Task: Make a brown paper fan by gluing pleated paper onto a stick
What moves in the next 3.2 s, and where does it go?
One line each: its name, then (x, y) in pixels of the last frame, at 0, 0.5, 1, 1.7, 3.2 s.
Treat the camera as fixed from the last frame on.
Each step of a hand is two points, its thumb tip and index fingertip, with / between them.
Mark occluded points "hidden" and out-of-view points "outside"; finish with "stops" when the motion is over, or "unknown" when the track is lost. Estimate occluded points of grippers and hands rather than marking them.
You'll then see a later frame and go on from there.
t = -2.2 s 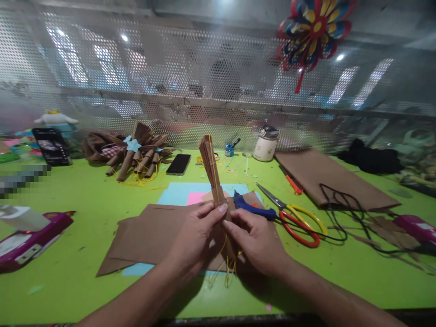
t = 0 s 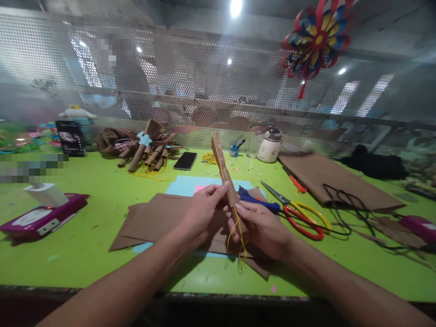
folded brown paper fan with yellow string: (231, 191) (233, 190) (232, 184) (255, 169) (245, 176)
left hand: (231, 184)/(230, 196) (238, 189)/(234, 198) (230, 183)/(237, 191) (232, 186)/(227, 197) (236, 190)/(229, 210)
right hand: (235, 207)/(226, 211) (229, 209)/(230, 222) (229, 209)/(228, 211) (251, 186)/(250, 190) (245, 193)/(246, 199)

